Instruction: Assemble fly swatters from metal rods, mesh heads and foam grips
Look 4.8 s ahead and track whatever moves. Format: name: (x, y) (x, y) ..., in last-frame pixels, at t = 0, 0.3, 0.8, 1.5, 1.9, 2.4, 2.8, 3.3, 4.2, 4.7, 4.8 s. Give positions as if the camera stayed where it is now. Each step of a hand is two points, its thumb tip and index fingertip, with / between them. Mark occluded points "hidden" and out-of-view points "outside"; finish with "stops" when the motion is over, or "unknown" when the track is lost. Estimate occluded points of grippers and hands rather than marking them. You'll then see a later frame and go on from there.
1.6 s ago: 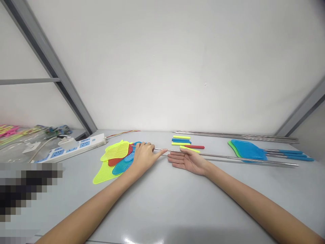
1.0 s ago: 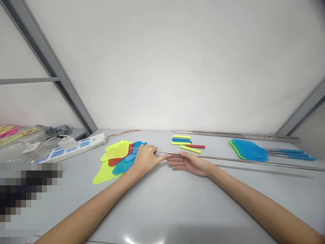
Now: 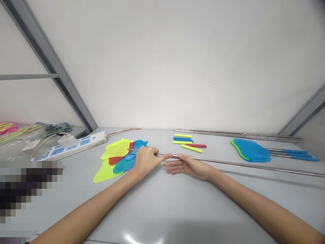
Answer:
long silver metal rod: (229, 163) (228, 160) (228, 159) (225, 157) (222, 156) (223, 156) (225, 156) (225, 154) (225, 159) (226, 155) (222, 152)
left hand: (166, 153)/(153, 161) (168, 154)/(156, 163) (168, 154)/(157, 163) (170, 155)/(160, 163) (170, 155)/(161, 163) (170, 156)/(161, 163) (170, 156)/(162, 164) (170, 157)/(162, 164) (168, 152)/(159, 153) (169, 154)/(159, 160) (169, 155)/(159, 162)
right hand: (179, 154)/(168, 159) (180, 154)/(170, 160) (180, 154)/(170, 159) (180, 154)/(171, 159) (179, 154)/(170, 157) (179, 155)/(169, 159) (179, 156)/(169, 158) (179, 156)/(169, 158) (180, 151)/(171, 154) (181, 152)/(172, 151) (181, 152)/(172, 151)

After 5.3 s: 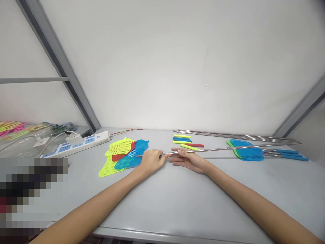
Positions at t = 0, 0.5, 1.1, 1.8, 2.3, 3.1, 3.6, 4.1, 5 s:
long silver metal rod: (218, 150) (219, 149) (219, 149) (215, 152) (221, 154) (226, 161) (214, 155) (216, 154) (219, 153)
left hand: (168, 153)/(161, 160) (168, 154)/(162, 160) (167, 154)/(162, 160) (169, 152)/(167, 154) (166, 152)/(162, 151) (169, 154)/(161, 153) (170, 152)/(162, 156) (171, 154)/(166, 157) (169, 156)/(168, 160)
right hand: (179, 151)/(172, 149) (179, 151)/(172, 150) (179, 151)/(172, 150) (181, 149)/(172, 150) (180, 149)/(172, 150) (177, 154)/(168, 154) stops

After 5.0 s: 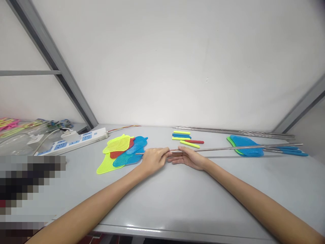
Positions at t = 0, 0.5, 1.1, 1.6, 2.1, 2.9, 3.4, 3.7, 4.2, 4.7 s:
long silver metal rod: (219, 149) (219, 150) (227, 156) (228, 156) (229, 158) (227, 162) (227, 158) (227, 158) (226, 156) (222, 155)
left hand: (168, 153)/(167, 157) (168, 153)/(168, 155) (168, 147)/(161, 141) (167, 146)/(160, 138) (168, 148)/(163, 147) (169, 150)/(160, 153) (170, 152)/(166, 155) stops
right hand: (179, 147)/(169, 151) (179, 147)/(169, 150) (180, 143)/(171, 151) (180, 143)/(172, 150) (180, 144)/(169, 152) (178, 148)/(164, 163) (177, 149)/(165, 165) (177, 149)/(166, 166) (177, 148)/(169, 164) (177, 148)/(174, 164)

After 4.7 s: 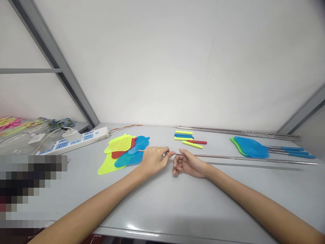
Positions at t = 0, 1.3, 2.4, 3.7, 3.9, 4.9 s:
long silver metal rod: (227, 157) (238, 162) (238, 159) (240, 157) stops
left hand: (173, 152)/(167, 157) (171, 151)/(162, 154) (172, 151)/(165, 152) (169, 151)/(167, 151) stops

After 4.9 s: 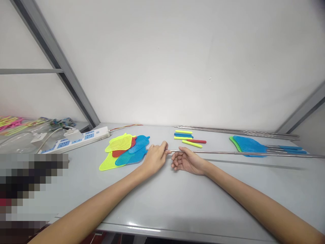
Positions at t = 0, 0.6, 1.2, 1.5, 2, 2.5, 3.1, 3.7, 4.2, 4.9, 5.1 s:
long silver metal rod: (239, 153) (240, 158) (240, 158) (241, 158) (240, 157) (244, 161) (243, 158) (243, 155) (239, 155) (239, 154) (240, 152)
left hand: (168, 150)/(168, 150) (171, 150)/(166, 152) (171, 149)/(165, 154) (171, 149)/(165, 151) (171, 149)/(165, 155) (173, 152)/(163, 159) (172, 153)/(167, 155) stops

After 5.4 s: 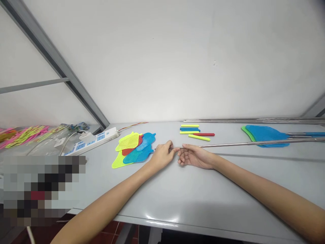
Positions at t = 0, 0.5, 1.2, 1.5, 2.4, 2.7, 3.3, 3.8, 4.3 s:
long silver metal rod: (253, 143) (253, 145) (252, 144) (251, 144) (245, 145) (244, 146) (235, 146) (230, 146) (231, 146)
left hand: (177, 148)/(174, 151) (178, 148)/(174, 151) (178, 148)/(174, 150) (178, 148)/(173, 150) (178, 148)/(174, 149) (178, 147)/(173, 147) (178, 149)/(176, 152) (182, 154)/(182, 152) (189, 154)/(188, 152)
right hand: (184, 145)/(180, 156) (184, 145)/(181, 155) (184, 145)/(181, 155) (185, 145)/(181, 154) (185, 145)/(180, 153) (185, 144)/(180, 151) (186, 145)/(181, 151) (185, 147)/(185, 158) (187, 145)/(189, 155)

